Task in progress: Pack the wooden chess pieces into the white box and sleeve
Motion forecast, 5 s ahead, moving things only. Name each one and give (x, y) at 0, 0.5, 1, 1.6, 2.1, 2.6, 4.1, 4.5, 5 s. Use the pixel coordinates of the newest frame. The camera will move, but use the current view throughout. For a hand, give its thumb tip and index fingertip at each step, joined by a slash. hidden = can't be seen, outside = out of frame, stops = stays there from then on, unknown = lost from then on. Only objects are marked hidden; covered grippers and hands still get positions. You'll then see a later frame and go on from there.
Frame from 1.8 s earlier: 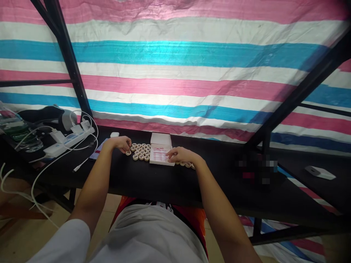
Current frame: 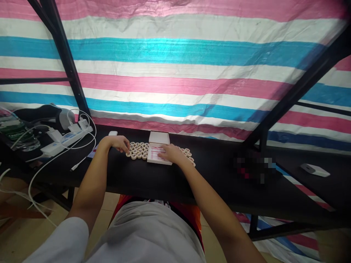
folded paper chess board with red lines: (158, 153) (158, 153) (159, 153) (182, 135) (185, 144) (183, 144) stops
left hand: (129, 154)/(128, 151) (133, 156)/(138, 142) (131, 155)/(134, 139) (138, 148)/(132, 143) (142, 138)/(140, 134) (148, 142)/(148, 143) (145, 138)/(143, 144) stops
right hand: (159, 154)/(160, 148) (159, 154)/(161, 148) (162, 152)/(162, 149) (189, 134)/(189, 127) (193, 139)/(193, 133) (184, 139)/(181, 138) (189, 143)/(187, 146) (191, 142)/(188, 144) (187, 147)/(183, 148)

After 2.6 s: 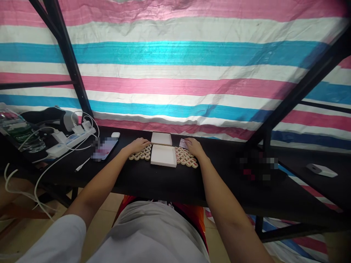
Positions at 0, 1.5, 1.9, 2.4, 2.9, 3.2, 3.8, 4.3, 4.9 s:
right hand: (186, 140)/(183, 139) (192, 143)/(189, 146) (193, 143)/(190, 144) (189, 147)/(185, 148) (194, 143)/(187, 143) (191, 144)/(184, 144) (179, 150)/(174, 147) (192, 142)/(186, 140) (190, 149)/(187, 147)

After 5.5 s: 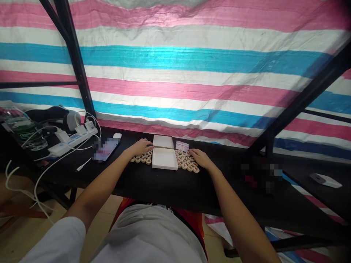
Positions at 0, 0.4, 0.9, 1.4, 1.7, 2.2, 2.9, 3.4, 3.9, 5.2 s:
left hand: (155, 147)/(153, 146) (157, 154)/(159, 144) (157, 153)/(159, 147) (148, 141)/(148, 140) (148, 142)/(148, 143) (152, 144)/(152, 145) (148, 142)/(147, 147) (150, 143)/(148, 147) (152, 145)/(151, 149) (150, 138)/(149, 143)
right hand: (190, 151)/(187, 151) (190, 151)/(187, 152) (189, 150)/(185, 151) (190, 149)/(187, 150) (190, 148)/(185, 149) (190, 148)/(186, 151) (193, 147)/(188, 148) (192, 148)/(188, 148) (186, 149)/(180, 149) (191, 148)/(187, 150)

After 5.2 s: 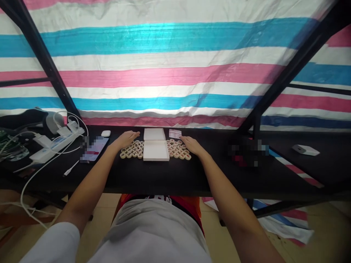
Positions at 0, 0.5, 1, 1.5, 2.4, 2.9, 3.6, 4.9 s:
left hand: (140, 132)/(140, 137) (139, 132)/(141, 136) (140, 135)/(141, 138) (139, 134)/(141, 135) (120, 155)/(122, 154) (120, 158)/(120, 152) (122, 158)/(121, 154) (122, 158)/(119, 150)
right hand: (183, 137)/(179, 139) (185, 137)/(180, 138) (185, 136)/(181, 138) (186, 137)/(181, 138) (193, 164)/(190, 160) (200, 170)/(205, 172) (198, 171)/(204, 173) (191, 164)/(189, 155)

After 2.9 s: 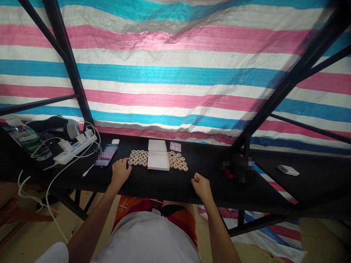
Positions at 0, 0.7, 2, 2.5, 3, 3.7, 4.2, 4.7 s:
folded paper chess board with red lines: (175, 147) (175, 147) (175, 147) (175, 147) (180, 149) (188, 152) (179, 141) (158, 145)
right hand: (194, 180)/(198, 183) (192, 181)/(197, 183) (187, 175)/(186, 167) (193, 155)/(195, 151) (180, 150)/(179, 152) (189, 153)/(192, 152) (178, 142)/(179, 140) (159, 142)/(159, 142)

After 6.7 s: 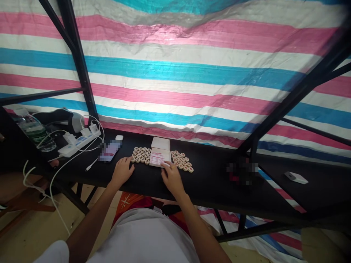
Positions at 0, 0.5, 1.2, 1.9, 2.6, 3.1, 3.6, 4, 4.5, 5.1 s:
round wooden chess piece: (191, 169) (191, 170) (188, 171) (169, 175) (163, 177) (162, 176) (161, 176) (159, 176) (161, 181) (162, 182)
left hand: (132, 165)/(133, 158) (132, 165)/(133, 158) (132, 164)/(133, 157) (156, 180)/(160, 176) (157, 179)/(161, 176) (157, 179)/(160, 177) (159, 179)/(162, 174) (157, 179)/(161, 176) (159, 183)/(162, 180) (159, 185)/(163, 180)
right hand: (166, 170)/(162, 164) (191, 173)/(190, 169) (188, 173)/(188, 170) (170, 177)/(169, 173) (170, 178)/(166, 174) (167, 181)/(164, 180) (166, 184)/(161, 181) (162, 179)/(161, 177) (165, 182)/(162, 183) (164, 184)/(163, 184)

